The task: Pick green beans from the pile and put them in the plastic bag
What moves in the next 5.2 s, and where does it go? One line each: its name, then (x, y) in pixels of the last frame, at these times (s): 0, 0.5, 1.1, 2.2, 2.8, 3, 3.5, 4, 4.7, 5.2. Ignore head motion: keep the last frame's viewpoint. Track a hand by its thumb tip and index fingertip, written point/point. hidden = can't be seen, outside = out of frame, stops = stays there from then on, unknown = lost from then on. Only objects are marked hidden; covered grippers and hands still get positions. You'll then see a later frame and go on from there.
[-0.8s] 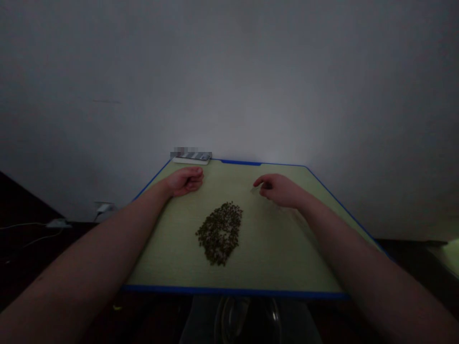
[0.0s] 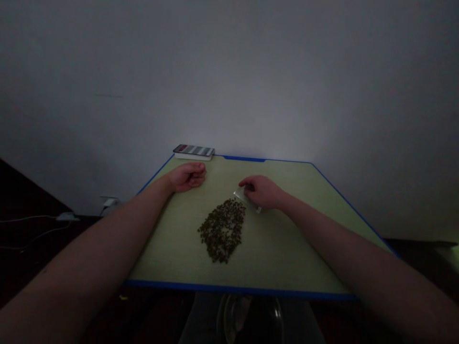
clear plastic protractor: (247, 200) (261, 198) (243, 194) (238, 193) (247, 198) (248, 200) (263, 209) (255, 212) (268, 217) (257, 224)
right hand: (247, 192)/(239, 187) (262, 192)/(255, 188) (244, 190)/(232, 190) (238, 190)/(226, 192) (244, 193)/(233, 191) (248, 195)/(238, 193) (262, 203)/(257, 197) (255, 205)/(247, 200) (266, 208)/(255, 203) (258, 214)/(246, 208)

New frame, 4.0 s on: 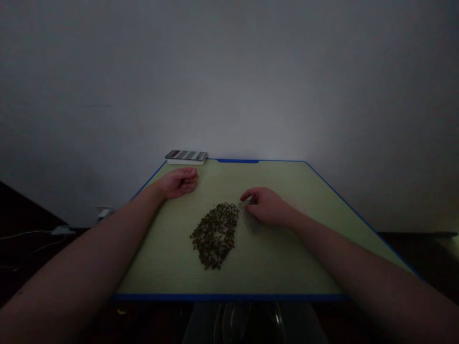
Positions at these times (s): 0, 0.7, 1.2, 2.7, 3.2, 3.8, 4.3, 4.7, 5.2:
clear plastic protractor: (250, 214) (263, 219) (251, 227) (250, 220) (279, 210) (248, 206) (259, 235) (251, 241) (260, 235)
right hand: (249, 207)/(242, 202) (261, 209)/(250, 205) (252, 216)/(240, 211) (249, 209)/(244, 205) (278, 203)/(271, 200) (245, 198)/(241, 195) (260, 222)/(249, 220) (251, 227)/(241, 224) (260, 221)/(251, 219)

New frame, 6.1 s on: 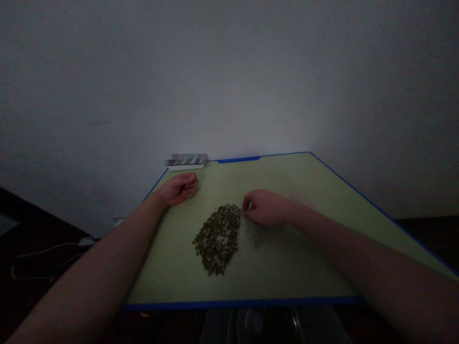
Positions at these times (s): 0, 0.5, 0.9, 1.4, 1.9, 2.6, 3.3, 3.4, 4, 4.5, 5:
clear plastic protractor: (252, 227) (278, 220) (264, 225) (281, 213) (257, 227) (279, 222) (266, 217) (260, 224) (256, 220) (261, 220) (247, 202)
right hand: (248, 215)/(245, 212) (279, 210)/(272, 209) (258, 214)/(253, 211) (278, 203)/(271, 202) (254, 214)/(247, 212) (275, 212)/(268, 210) (259, 206)/(252, 205) (254, 210)/(248, 209) (250, 208)/(244, 207) (254, 209)/(246, 210) (243, 192)/(239, 188)

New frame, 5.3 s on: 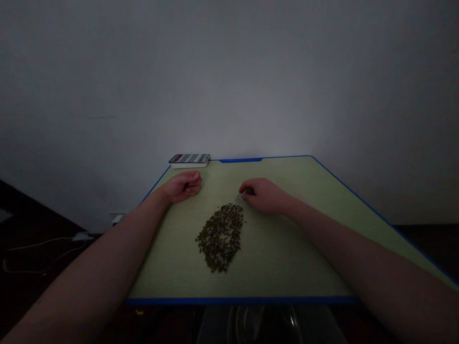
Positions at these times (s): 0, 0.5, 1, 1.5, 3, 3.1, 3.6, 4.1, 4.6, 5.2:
clear plastic protractor: (247, 204) (262, 209) (248, 185) (246, 203) (253, 199) (251, 194) (280, 218) (269, 226) (268, 224) (267, 236)
right hand: (245, 196)/(241, 194) (258, 199)/(249, 195) (245, 183)/(238, 178) (241, 200)/(232, 196) (251, 191)/(242, 188) (250, 188)/(242, 184) (277, 210)/(264, 209) (268, 217)/(257, 217) (262, 214)/(252, 214) (260, 228)/(250, 232)

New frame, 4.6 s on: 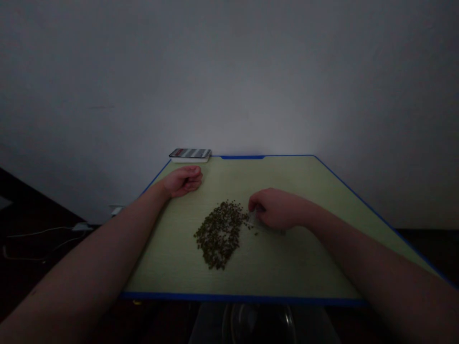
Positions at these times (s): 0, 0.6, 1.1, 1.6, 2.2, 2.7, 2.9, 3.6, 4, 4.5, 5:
clear plastic protractor: (267, 224) (265, 237) (268, 258) (271, 280) (275, 282) (261, 278) (271, 263) (266, 264) (269, 256) stops
right hand: (261, 214)/(251, 213) (259, 228)/(248, 231) (261, 248)/(251, 251) (267, 270)/(256, 274) (269, 274)/(257, 276) (257, 270)/(241, 274) (267, 256)/(252, 257) (264, 252)/(257, 256) (267, 242)/(261, 245) (263, 245)/(256, 246) (263, 242)/(255, 242)

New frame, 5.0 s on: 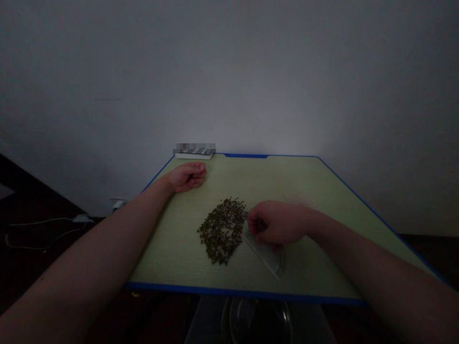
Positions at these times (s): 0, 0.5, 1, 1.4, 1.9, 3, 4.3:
clear plastic protractor: (267, 253) (271, 246) (274, 239) (269, 237) (276, 232) (277, 227) (295, 205)
right hand: (265, 239)/(257, 239) (270, 233)/(263, 234) (274, 227)/(267, 226) (269, 224)/(263, 224) (276, 219)/(271, 220) (276, 215)/(271, 216) (293, 199)/(283, 194)

